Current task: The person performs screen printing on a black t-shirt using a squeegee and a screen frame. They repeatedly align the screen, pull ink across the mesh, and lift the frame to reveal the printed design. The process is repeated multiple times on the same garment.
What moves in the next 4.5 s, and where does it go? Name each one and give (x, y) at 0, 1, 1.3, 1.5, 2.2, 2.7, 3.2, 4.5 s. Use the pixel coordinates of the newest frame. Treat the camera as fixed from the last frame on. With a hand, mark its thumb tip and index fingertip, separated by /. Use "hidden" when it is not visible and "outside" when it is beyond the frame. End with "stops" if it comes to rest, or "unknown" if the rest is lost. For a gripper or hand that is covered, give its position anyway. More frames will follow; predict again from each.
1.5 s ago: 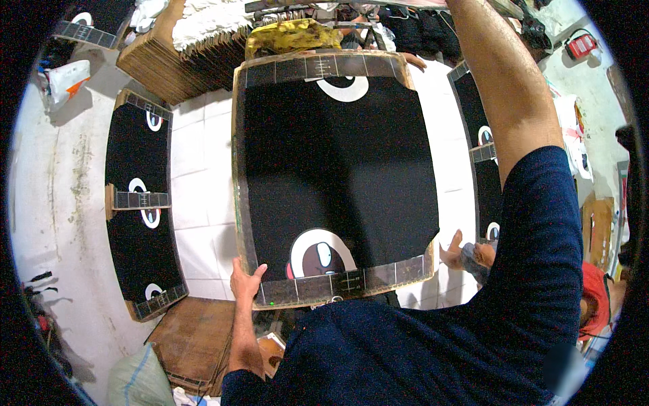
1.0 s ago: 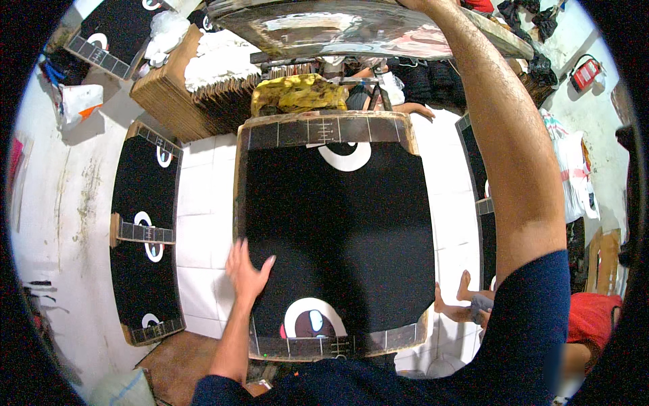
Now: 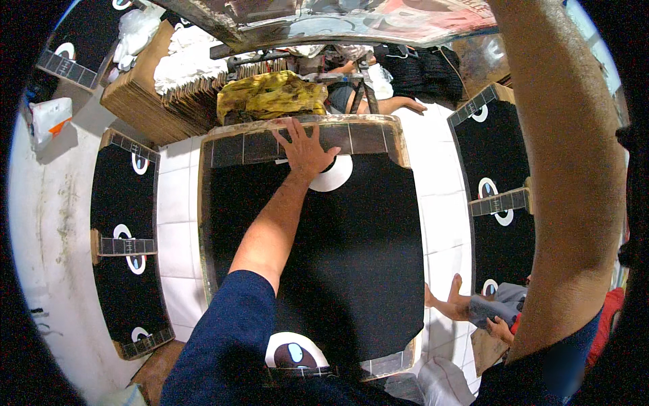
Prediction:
hinged screen printing frame: (340, 20) (339, 161) (336, 157) stops
small reddish squeegee: hidden (349, 215) (340, 153) (328, 137) (342, 179) (352, 226) stops
wide gray squeegee: hidden (282, 112) (282, 112) (282, 112) (282, 112) (282, 112) (284, 114) (279, 187)
left hand: (336, 150)/(314, 123) (256, 246)/(252, 247) (287, 251)/(241, 227) (286, 253)/(240, 231) (286, 254)/(242, 230) (291, 253)/(240, 230) (292, 255)/(244, 230) (290, 250)/(246, 226)
right hand: outside (344, 217)/(348, 208) (346, 157)/(343, 149) (335, 139)/(330, 132) (351, 180)/(347, 174) (354, 253)/(356, 217) (291, 130)/(292, 98) (304, 186)/(293, 176)

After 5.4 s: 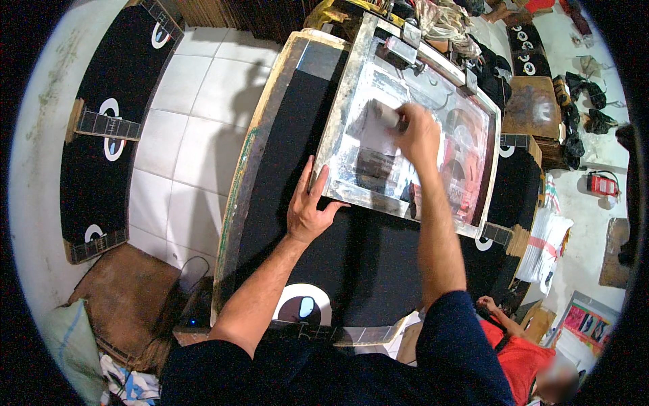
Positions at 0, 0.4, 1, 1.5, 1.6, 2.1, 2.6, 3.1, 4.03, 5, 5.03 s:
hinged screen printing frame: (411, 126) (411, 126) (408, 129) (407, 131) (408, 129) (409, 127) (470, 87) (503, 52) (504, 43) (469, 37) (471, 40)
small reddish squeegee: (417, 201) (417, 201) (420, 204) (428, 161) (429, 121) (417, 197) (539, 146) hidden hidden (552, 61) (555, 62)
wide gray squeegee: (387, 118) (405, 70) (404, 61) (404, 61) (404, 61) (404, 61) hidden hidden hidden hidden hidden
board with black t-shirt: hidden hidden hidden hidden hidden hidden hidden (244, 203) (239, 173) (304, 221) (304, 218)
left hand: (345, 202)/(325, 164) (344, 200)/(323, 162) (336, 198)/(312, 162) (334, 198)/(309, 163) (333, 198)/(310, 163) (338, 195)/(316, 160) (423, 117)/(389, 31) (236, 266)/(236, 270) (182, 259)/(180, 260) (402, 336)/(409, 329) (391, 330)/(397, 322)
right hand: (393, 130)/(401, 113) (405, 81)/(415, 63) (412, 227)/(419, 197) (430, 168)/(432, 155) (431, 129)/(435, 115) (417, 208)/(420, 191) (536, 137)/(540, 143) (582, 86)/(580, 94) (584, 73)/(581, 71) (566, 71)/(559, 70) (567, 72)/(560, 71)

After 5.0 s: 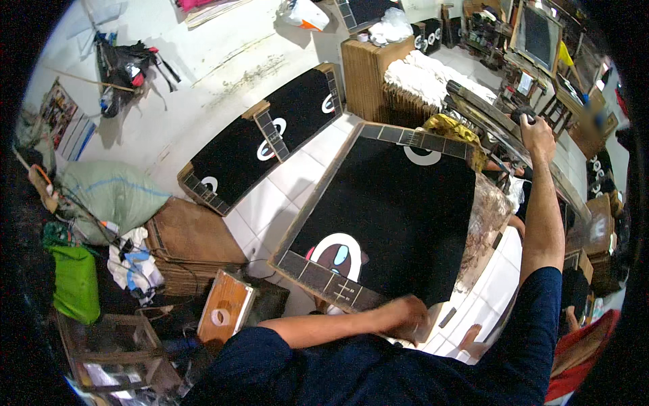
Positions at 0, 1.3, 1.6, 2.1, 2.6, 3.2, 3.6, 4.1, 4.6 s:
hinged screen printing frame: (507, 137) (514, 133) (511, 132) (506, 136) (519, 119) (520, 111) (517, 115) (514, 118) (512, 121)
board with black t-shirt: (385, 216) (402, 255) (402, 254) (404, 254) (406, 254) (406, 240) stops
left hand: (408, 327)/(417, 319) (302, 246)/(293, 234) (307, 245)/(297, 233) (307, 243)/(296, 228) (308, 249)/(295, 231) (460, 196)/(463, 173) (471, 197)/(469, 175) (473, 195)/(475, 175) (483, 254)/(492, 241)
right hand: (524, 113)/(533, 121) (531, 109)/(540, 118) (535, 102)/(543, 111) (538, 93)/(548, 100) (538, 89)/(548, 100) (542, 78)/(553, 85) (543, 60)/(551, 63) (549, 81)/(557, 86) (556, 102)/(564, 107)

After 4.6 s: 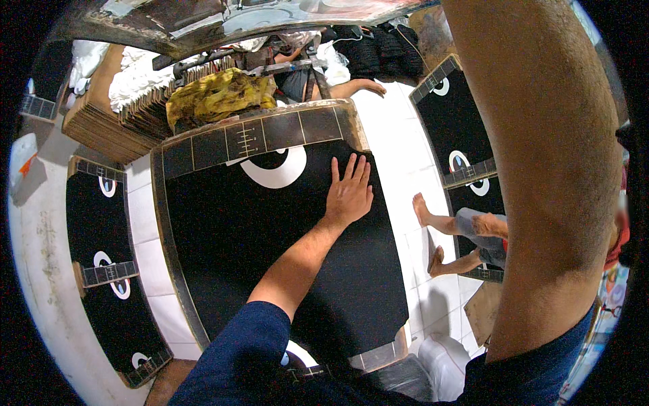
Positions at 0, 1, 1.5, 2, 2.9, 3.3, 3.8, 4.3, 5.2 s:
hinged screen printing frame: (253, 16) (266, 21) (273, 23) (271, 26) (275, 24) (265, 18) (297, 150) stops
small reddish squeegee: hidden hidden hidden hidden hidden hidden (302, 225) (310, 172) (289, 159)
left hand: (369, 188)/(365, 165) (392, 296)/(400, 272) (289, 135)/(270, 119) (276, 137)/(272, 122) (290, 173)/(289, 148) (256, 149)/(232, 130) (191, 245)/(217, 231) (252, 257)/(201, 242) (254, 259)/(203, 242)
right hand: outside (368, 15)/(389, 9) outside outside outside outside (292, 219)/(306, 206) (315, 174)/(322, 165) (300, 156)/(291, 154)

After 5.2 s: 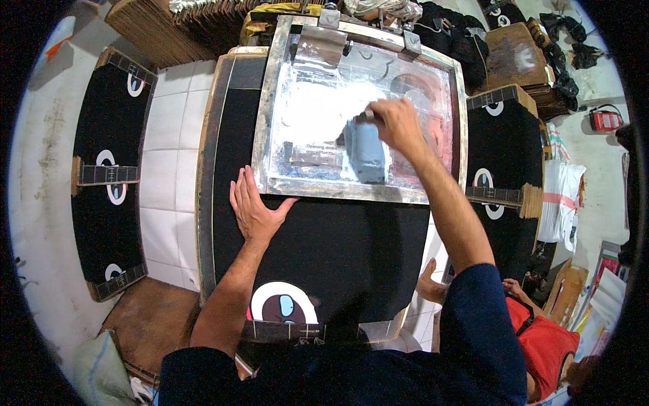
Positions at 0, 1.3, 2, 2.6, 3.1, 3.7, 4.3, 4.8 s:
small reddish squeegee: (373, 116) (378, 135) (376, 183) stops
wide gray squeegee: (320, 47) (320, 47) (322, 41) (299, 87) (303, 115) (317, 59) (330, 80) (309, 100)
right hand: (376, 117)/(370, 111) (384, 142)/(382, 132) (325, 50)/(329, 20) (321, 85)/(306, 79) (330, 111)/(318, 107) (335, 66)/(327, 51) (347, 91)/(349, 78) (330, 108)/(330, 95)

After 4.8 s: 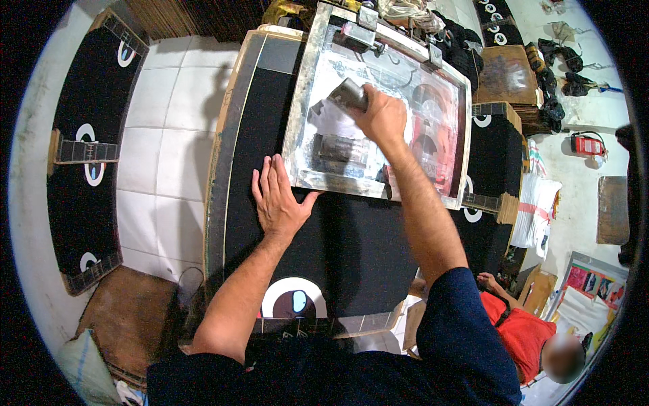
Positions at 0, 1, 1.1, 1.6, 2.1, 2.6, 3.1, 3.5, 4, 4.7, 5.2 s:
small reddish squeegee: (393, 183) (393, 183) (393, 183) (393, 183) (393, 183) (393, 183) (393, 183) (393, 183) (409, 156) (396, 111) (401, 177)
wide gray squeegee: (351, 96) (350, 101) (355, 67) (348, 117) (355, 97) (352, 74) (353, 45) stops
left hand: (315, 193)/(276, 155) (313, 192)/(274, 155) (312, 192)/(273, 155) (311, 187)/(271, 150) (307, 186)/(277, 156) (304, 186)/(272, 156) (303, 188)/(266, 154) (305, 187)/(270, 155) (298, 185)/(268, 153) stops
right hand: (359, 106)/(362, 93) (361, 106)/(360, 94) (364, 83)/(362, 69) (361, 125)/(356, 116) (363, 109)/(361, 96) (354, 90)/(358, 74) (355, 60)/(356, 41) (390, 108)/(402, 86) (411, 164)/(409, 150) (393, 119)/(396, 104) (399, 180)/(404, 170)

